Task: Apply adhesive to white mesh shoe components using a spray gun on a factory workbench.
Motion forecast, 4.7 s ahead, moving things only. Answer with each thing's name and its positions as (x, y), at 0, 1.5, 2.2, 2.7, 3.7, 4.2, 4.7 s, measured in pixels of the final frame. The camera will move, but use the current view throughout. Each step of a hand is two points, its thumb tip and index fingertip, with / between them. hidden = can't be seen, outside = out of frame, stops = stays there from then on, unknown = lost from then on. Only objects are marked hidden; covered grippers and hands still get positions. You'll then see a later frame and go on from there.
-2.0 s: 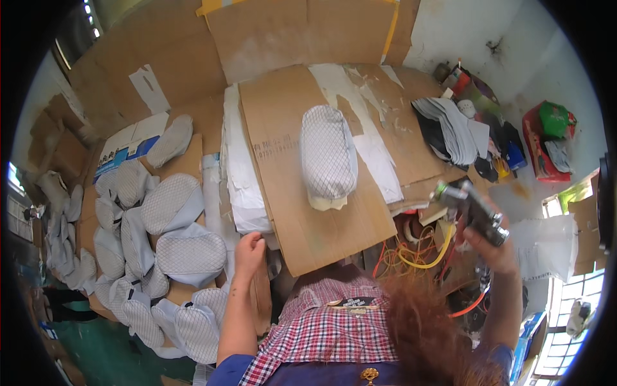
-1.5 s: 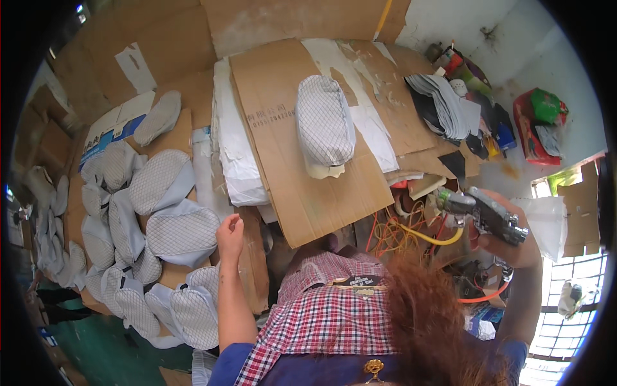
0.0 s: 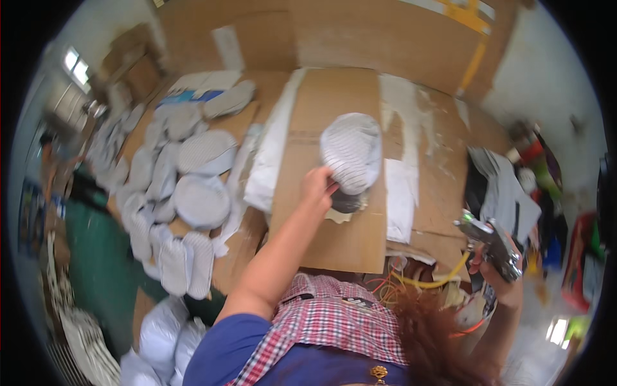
metal spray gun: (492, 246) (412, 191) (425, 194) stops
dark shoe-shaped form: (347, 200) (347, 200) (348, 152) (361, 157) stops
white mesh shoe upper: (351, 152) (204, 122) stops
white mesh shoe upper: hidden hidden hidden hidden (479, 135) (403, 82) (351, 112)
left hand: (328, 167)/(328, 165) (224, 142)/(230, 148) (323, 132)/(313, 128) (389, 163)/(383, 153) (461, 101)/(467, 103) (364, 67)/(372, 61) (323, 139)/(332, 134)
right hand: (482, 266)/(489, 225) (401, 200)/(416, 181) (451, 192)/(462, 183) (498, 220)/(507, 222) (483, 211)/(474, 211) (453, 99)/(442, 88) (392, 122)/(380, 120)

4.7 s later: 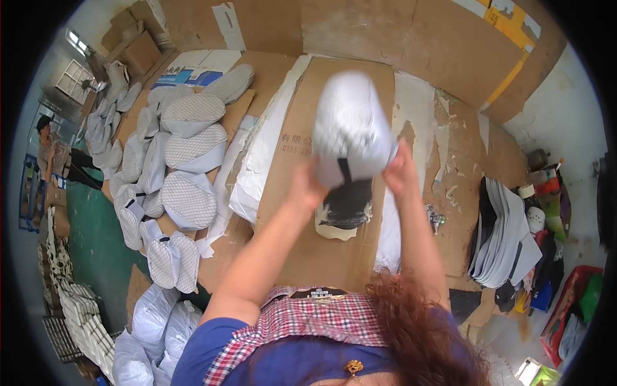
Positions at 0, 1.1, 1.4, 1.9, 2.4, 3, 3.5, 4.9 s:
metal spray gun: (435, 221) (435, 221) (435, 221) (421, 222) (444, 261) (436, 329) (414, 367) outside
white mesh shoe upper: (351, 127) (348, 205) (337, 205) (344, 208) stops
left hand: (313, 158)/(325, 151) (320, 250)/(325, 245) (311, 248)/(317, 247) (350, 247)/(346, 216) (361, 189)/(354, 160) (368, 224)/(362, 192) (340, 272)/(351, 243) (231, 241)/(234, 239)
right hand: (400, 142)/(385, 137) (368, 250)/(375, 237) (366, 245)/(372, 233) (404, 241)/(419, 223) (430, 271)/(449, 249) (418, 343)/(439, 308) (390, 376)/(426, 343) outside

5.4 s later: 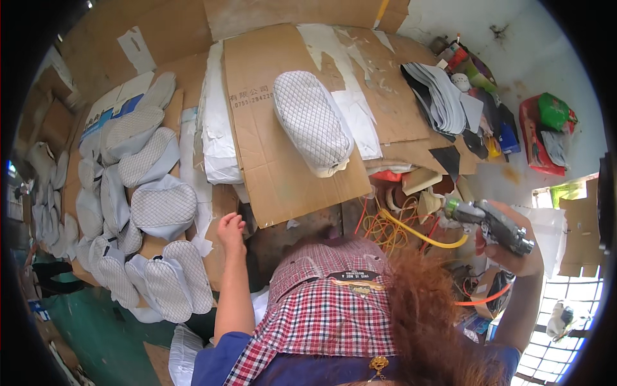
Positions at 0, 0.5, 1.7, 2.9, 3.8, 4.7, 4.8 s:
metal spray gun: (492, 223) (488, 168) (383, 119) stops
white mesh shoe upper: (313, 123) (308, 121) (317, 109) (309, 91) (112, 101) (113, 212) (113, 212)
white mesh shoe upper: hidden hidden hidden hidden (300, 108) (288, 90) (288, 93)
left hand: (238, 217)/(236, 214) (314, 165)/(313, 165) (323, 146)/(324, 149) (320, 101)/(322, 106) (67, 98)/(70, 98) (268, 98)/(246, 100) (271, 100)/(249, 100)
right hand: (486, 249)/(482, 202) (485, 191)/(478, 151) (360, 146)/(358, 147) (350, 127)/(344, 114) (358, 119)/(362, 127) (320, 121)/(322, 111) (338, 125)/(343, 110)

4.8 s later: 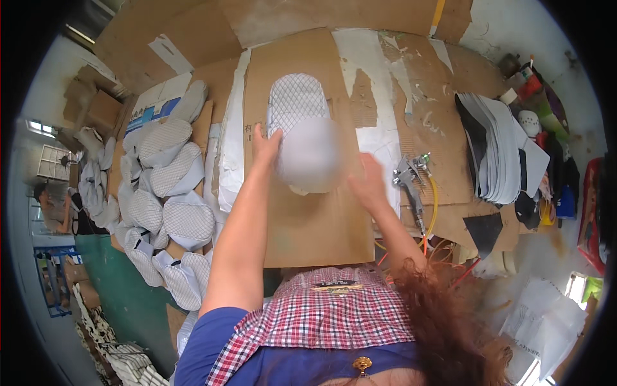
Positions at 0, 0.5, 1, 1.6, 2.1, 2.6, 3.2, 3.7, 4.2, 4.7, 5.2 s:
metal spray gun: (412, 180) (416, 170) (422, 195) (446, 225) (466, 300) (420, 352) (437, 328) (490, 236) (383, 172) (382, 181) (382, 181)
white mesh shoe upper: (302, 127) (298, 133) (296, 136) (288, 140) (282, 145) (282, 145) (282, 145) (291, 137) (302, 125) (312, 116) (315, 113)
left hand: (282, 134)/(263, 128) (291, 161)/(268, 159) (296, 168)/(288, 176) (294, 169)/(288, 178) (228, 220)/(228, 220) (222, 226)/(221, 226) (279, 194)/(279, 185) (290, 174)/(290, 176) (273, 158)/(274, 158) (286, 157)/(284, 157) (288, 150)/(287, 150)
right hand: (352, 177)/(363, 157) (414, 189)/(422, 167) (420, 221)/(428, 163) (434, 252)/(446, 188) (443, 324)/(465, 264) (413, 363)/(431, 318) (415, 347)/(449, 294) (473, 260)/(487, 201) (386, 184)/(385, 163) (331, 161)/(338, 157) (334, 150)/(341, 140)

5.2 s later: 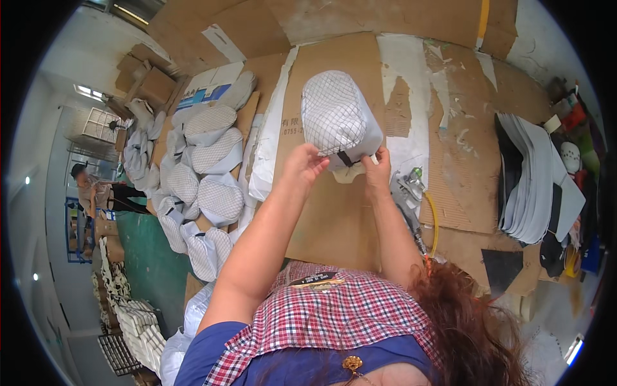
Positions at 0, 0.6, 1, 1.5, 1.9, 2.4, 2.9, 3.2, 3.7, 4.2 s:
metal spray gun: (409, 198) (409, 198) (409, 198) (409, 198) (409, 198) (409, 198) (423, 207) (415, 247) (374, 294) (332, 375)
white mesh shoe upper: (337, 116) (236, 61) (141, 131) (133, 188) (142, 195) (153, 203) stops
white mesh shoe upper: hidden (330, 143) (353, 145) (375, 148) (346, 162) (329, 157) stops
left hand: (317, 149)/(317, 148) (175, 53)/(180, 49) (91, 144)/(93, 142) (107, 196)/(106, 194) (207, 176)/(215, 173) (316, 154)/(302, 139) (330, 198)/(326, 177) (332, 198)/(329, 178) (321, 208)/(320, 190) (254, 224)/(255, 221)
right hand: (363, 155)/(373, 147) (367, 168)/(376, 163) (389, 176)/(393, 170) (401, 186)/(406, 175) (352, 205)/(362, 197) (400, 214)/(411, 189) (419, 229)/(432, 186) (409, 268)/(431, 210) (372, 311)/(404, 254) (335, 378)/(374, 344)

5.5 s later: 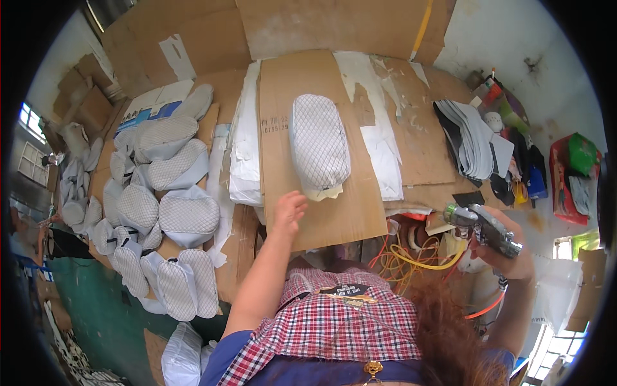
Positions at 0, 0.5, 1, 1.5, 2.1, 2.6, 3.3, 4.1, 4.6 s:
metal spray gun: (485, 227) (435, 155) (388, 163) (388, 163) (388, 163) (388, 163) hidden hidden hidden
white mesh shoe upper: (320, 144) (320, 141) (332, 124) (343, 82) (327, 44) (258, 39) (124, 167) (113, 248) (126, 213)
white mesh shoe upper: hidden hidden hidden hidden hidden (301, 102) (339, 68) (268, 83) (286, 45)
left hand: (299, 197)/(297, 194) (305, 183)/(304, 187) (296, 151)/(298, 156) (302, 86)/(297, 83) (298, 46)/(295, 41) outside/(221, 0) (60, 143)/(63, 149) (95, 243)/(93, 243) (300, 101)/(312, 104)
right hand: (481, 243)/(481, 200) (432, 165)/(431, 140) (336, 188)/(334, 179) (339, 94)/(331, 94) (322, 45)/(315, 56) (341, 116)/(333, 115) (381, 43)/(359, 33) (289, 29)/(278, 30) outside

